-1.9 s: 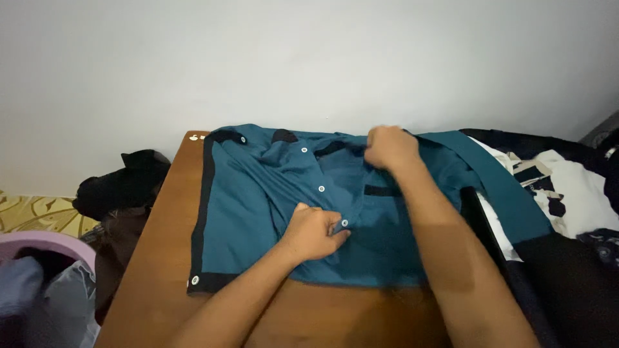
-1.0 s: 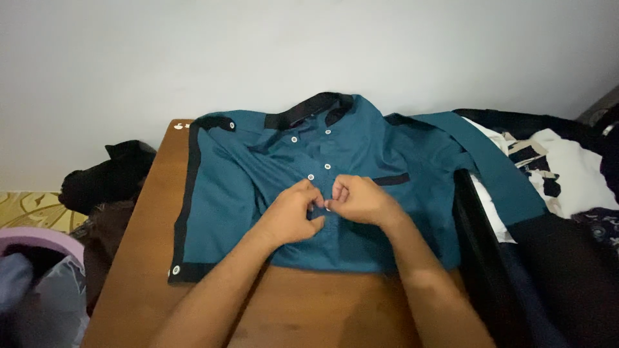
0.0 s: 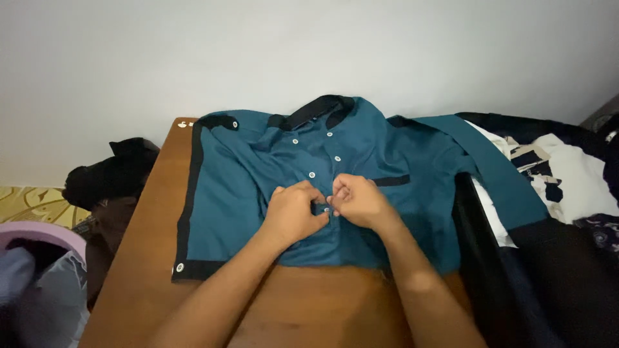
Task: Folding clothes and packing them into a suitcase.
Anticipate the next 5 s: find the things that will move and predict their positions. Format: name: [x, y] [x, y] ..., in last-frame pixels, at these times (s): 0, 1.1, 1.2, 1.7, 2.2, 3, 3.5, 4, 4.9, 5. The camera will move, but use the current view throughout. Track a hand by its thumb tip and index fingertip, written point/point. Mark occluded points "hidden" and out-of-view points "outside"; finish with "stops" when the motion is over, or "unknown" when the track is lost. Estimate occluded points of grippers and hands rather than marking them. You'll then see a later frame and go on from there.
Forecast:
left hand: [326, 215]/[320, 207] [322, 196]/[322, 189] [321, 196]/[322, 188] [319, 195]/[320, 189] stops
right hand: [330, 200]/[336, 199] [331, 195]/[336, 182] [331, 194]/[337, 181] [336, 190]/[335, 177] [326, 199]/[328, 182] stops

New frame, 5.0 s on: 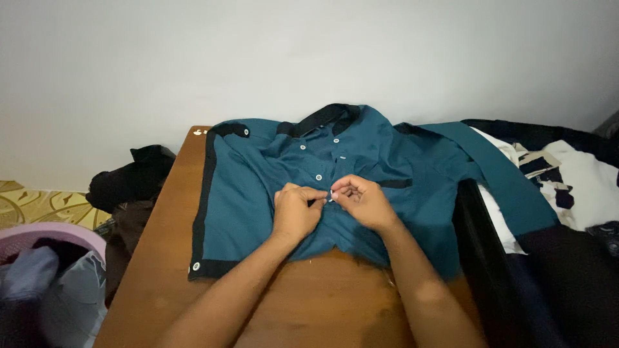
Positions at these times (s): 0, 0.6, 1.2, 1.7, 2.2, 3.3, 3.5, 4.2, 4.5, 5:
left hand: [324, 201]/[324, 196] [332, 204]/[326, 197] [329, 200]/[327, 196] [324, 195]/[322, 195] [336, 197]/[327, 202] [334, 204]/[324, 180] [334, 198]/[325, 184] [329, 174]/[331, 168] [323, 182]/[322, 179] [325, 162]/[319, 160]
right hand: [334, 197]/[333, 191] [334, 196]/[335, 191] [336, 203]/[336, 185] [336, 213]/[337, 188] [341, 214]/[343, 190] [354, 172]/[359, 166] [342, 170]/[345, 168] [352, 162]/[354, 160] [345, 171]/[351, 153] [333, 179]/[336, 168]

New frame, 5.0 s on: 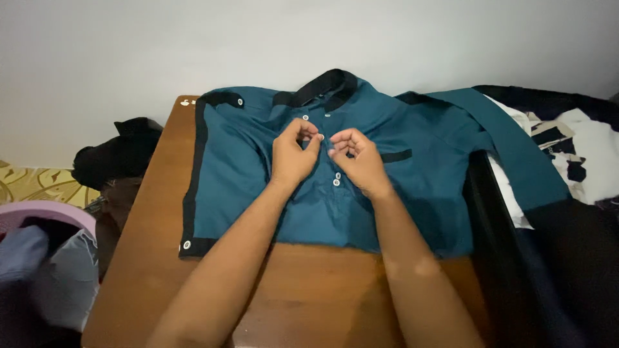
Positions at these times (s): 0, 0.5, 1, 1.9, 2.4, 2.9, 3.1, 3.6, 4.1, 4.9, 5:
left hand: [320, 136]/[314, 134] [324, 144]/[317, 136] [318, 148]/[318, 139] [322, 146]/[322, 144] [318, 147]/[321, 145] [317, 147]/[320, 144] [317, 146]/[320, 142] [324, 145]/[319, 144] [315, 143]/[313, 139] stops
right hand: [329, 154]/[333, 142] [324, 153]/[333, 148] [338, 145]/[342, 141] [334, 148]/[344, 133] [333, 145]/[344, 130] [333, 148]/[340, 132] [330, 148]/[340, 131] [321, 148]/[333, 135] [320, 150]/[330, 135] [321, 146]/[323, 140] [322, 147]/[324, 142]

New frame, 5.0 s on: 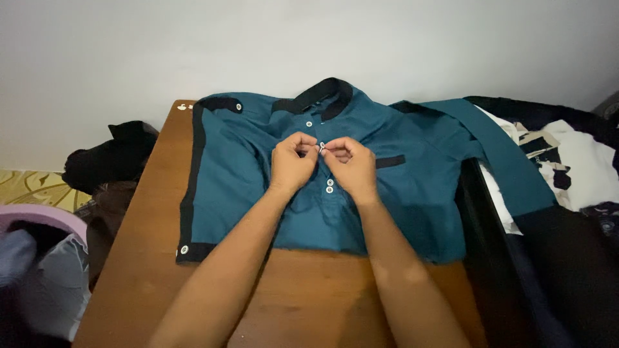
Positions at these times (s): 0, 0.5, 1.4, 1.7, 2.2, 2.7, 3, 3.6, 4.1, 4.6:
teal shirt with black trim: [339, 167] [339, 167] [340, 166] [341, 168] [340, 168] [347, 173] [347, 174] [347, 176] [343, 184] [342, 182]
left hand: [316, 147]/[314, 143] [316, 147]/[314, 143] [318, 147]/[316, 144] [318, 148]/[315, 144] [318, 146]/[315, 141] [343, 176]/[318, 138] [353, 189]/[319, 138] [351, 192]/[311, 132] [314, 135]/[304, 127] [310, 124]/[309, 124]
right hand: [324, 151]/[327, 147] [320, 154]/[328, 147] [323, 151]/[329, 146] [326, 151]/[335, 140] [332, 147]/[339, 138] [321, 139]/[332, 109] [324, 137]/[333, 111] [330, 120]/[347, 111] [330, 124]/[332, 121] [323, 124]/[328, 116]

